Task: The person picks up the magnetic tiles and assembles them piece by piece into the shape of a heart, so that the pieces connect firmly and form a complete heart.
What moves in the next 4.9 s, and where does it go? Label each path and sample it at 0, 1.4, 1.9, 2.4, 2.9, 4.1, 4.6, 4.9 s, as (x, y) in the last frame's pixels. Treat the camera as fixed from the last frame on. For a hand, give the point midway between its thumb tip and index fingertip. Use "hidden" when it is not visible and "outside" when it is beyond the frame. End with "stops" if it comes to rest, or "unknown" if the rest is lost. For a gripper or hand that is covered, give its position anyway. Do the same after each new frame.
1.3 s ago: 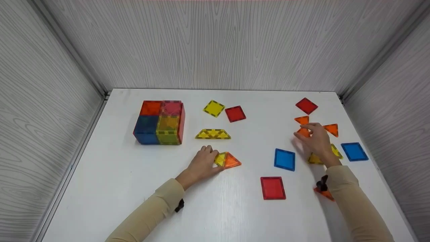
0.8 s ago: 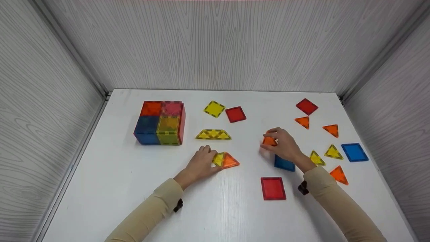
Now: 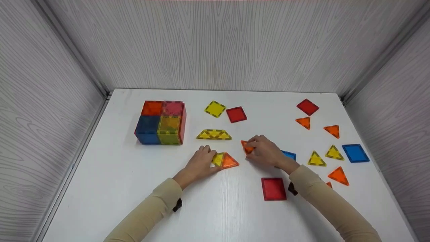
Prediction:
yellow triangle tile: (218, 159) (219, 158) (216, 156) (210, 152) (207, 147) stops
orange triangle tile: (229, 161) (229, 161) (226, 158) (220, 151) (216, 146) stops
orange triangle tile: (247, 147) (237, 158) (235, 155) (231, 150) (227, 147) stops
left hand: (217, 159) (218, 158) (215, 156) (208, 150) (203, 143) stops
right hand: (242, 150) (232, 158) (233, 156) (228, 148) (226, 146) (278, 125) (292, 122) (293, 123)

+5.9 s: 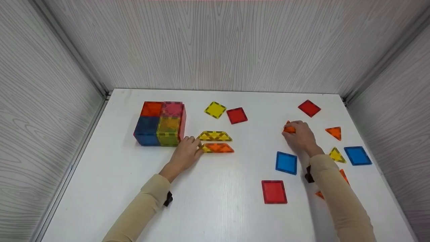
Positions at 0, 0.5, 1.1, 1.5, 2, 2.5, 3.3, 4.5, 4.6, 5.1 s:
orange triangle tile: (289, 128) (279, 133) (247, 155) (217, 175) (213, 180) (215, 179) (216, 179) (214, 177) (214, 177) (216, 174)
yellow triangle tile: (317, 163) (317, 163) (317, 163) (317, 163) (317, 163) (317, 163) (317, 163) (300, 157) (295, 157) (251, 170)
left hand: (199, 145) (199, 145) (199, 145) (199, 145) (199, 146) (208, 167) (217, 178) (214, 176) (214, 176) (216, 173)
right hand: (281, 127) (271, 131) (242, 156) (214, 178) (213, 182) (262, 161) (311, 159) (293, 151) (286, 151) (244, 167)

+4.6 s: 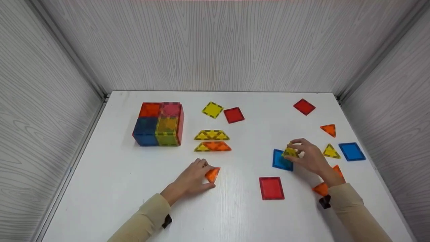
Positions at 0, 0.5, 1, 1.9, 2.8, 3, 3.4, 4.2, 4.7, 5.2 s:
orange triangle tile: (212, 175) (214, 172) (218, 169) (219, 169) (219, 169) (219, 169) (219, 170) (218, 170) (215, 170) (213, 170)
yellow triangle tile: (290, 153) (248, 166) (234, 172) (230, 171) (230, 171) (229, 171) (230, 171) (229, 172) (226, 172) (224, 173)
orange triangle tile: (321, 190) (321, 190) (321, 190) (321, 190) (323, 188) (323, 189) (323, 189) (313, 179) (282, 164) (250, 165)
left hand: (212, 174) (214, 171) (217, 169) (220, 168) (219, 167) (219, 168) (218, 168) (218, 168) (215, 168) (213, 169)
right hand: (282, 148) (241, 164) (226, 171) (250, 164) (315, 181) (316, 185) (315, 185) (306, 176) (277, 161) (244, 162)

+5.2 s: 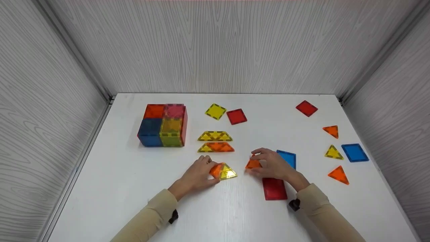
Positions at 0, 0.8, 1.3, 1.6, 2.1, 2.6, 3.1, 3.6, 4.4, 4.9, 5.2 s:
orange triangle tile: (216, 171) (216, 170) (219, 170) (220, 170) (218, 171) (212, 168) (211, 162) (208, 161) stops
yellow triangle tile: (227, 173) (227, 172) (229, 172) (229, 172) (228, 173) (222, 170) (220, 161) (218, 159) stops
orange triangle tile: (253, 165) (250, 166) (240, 170) (239, 170) (238, 170) (233, 167) (230, 161) stops
left hand: (217, 170) (217, 169) (220, 168) (222, 168) (218, 170) (210, 167) (205, 160) stops
right hand: (247, 163) (243, 164) (232, 169) (231, 169) (232, 171) (229, 168) (229, 160) (226, 157) (271, 155) (317, 158) (332, 164)

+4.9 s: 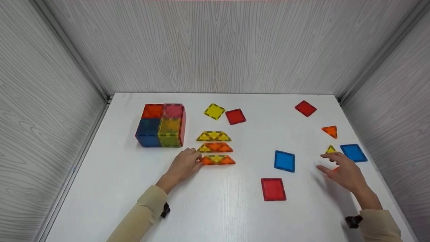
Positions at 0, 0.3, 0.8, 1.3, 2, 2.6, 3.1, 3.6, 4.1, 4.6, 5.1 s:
orange triangle tile: (335, 171) (335, 171) (336, 174) (333, 172) (292, 164) (244, 177) (222, 186) stops
left hand: (201, 159) (200, 159) (201, 159) (200, 159) (200, 159) (199, 159) (198, 159) (199, 159) (198, 160) (198, 173) (212, 182)
right hand: (316, 158) (331, 165) (330, 171) (325, 168) (286, 161) (237, 174) (214, 184) (212, 185) (222, 179) (271, 160) (315, 153)

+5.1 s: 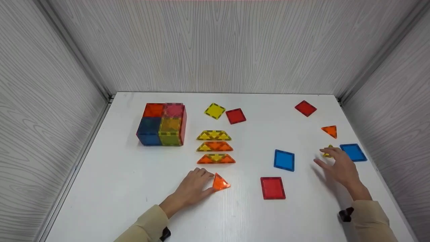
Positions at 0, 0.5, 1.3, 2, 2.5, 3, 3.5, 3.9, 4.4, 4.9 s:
yellow triangle tile: (329, 152) (331, 152) (326, 150) (305, 149) (266, 167) (241, 177) (236, 180) stops
left hand: (212, 180) (219, 180) (217, 179) (216, 179) (216, 180) (219, 180) (223, 180) stops
right hand: (314, 152) (326, 152) (317, 148) (297, 148) (259, 168) (236, 179) (232, 180) (230, 179) (254, 166) (302, 139)

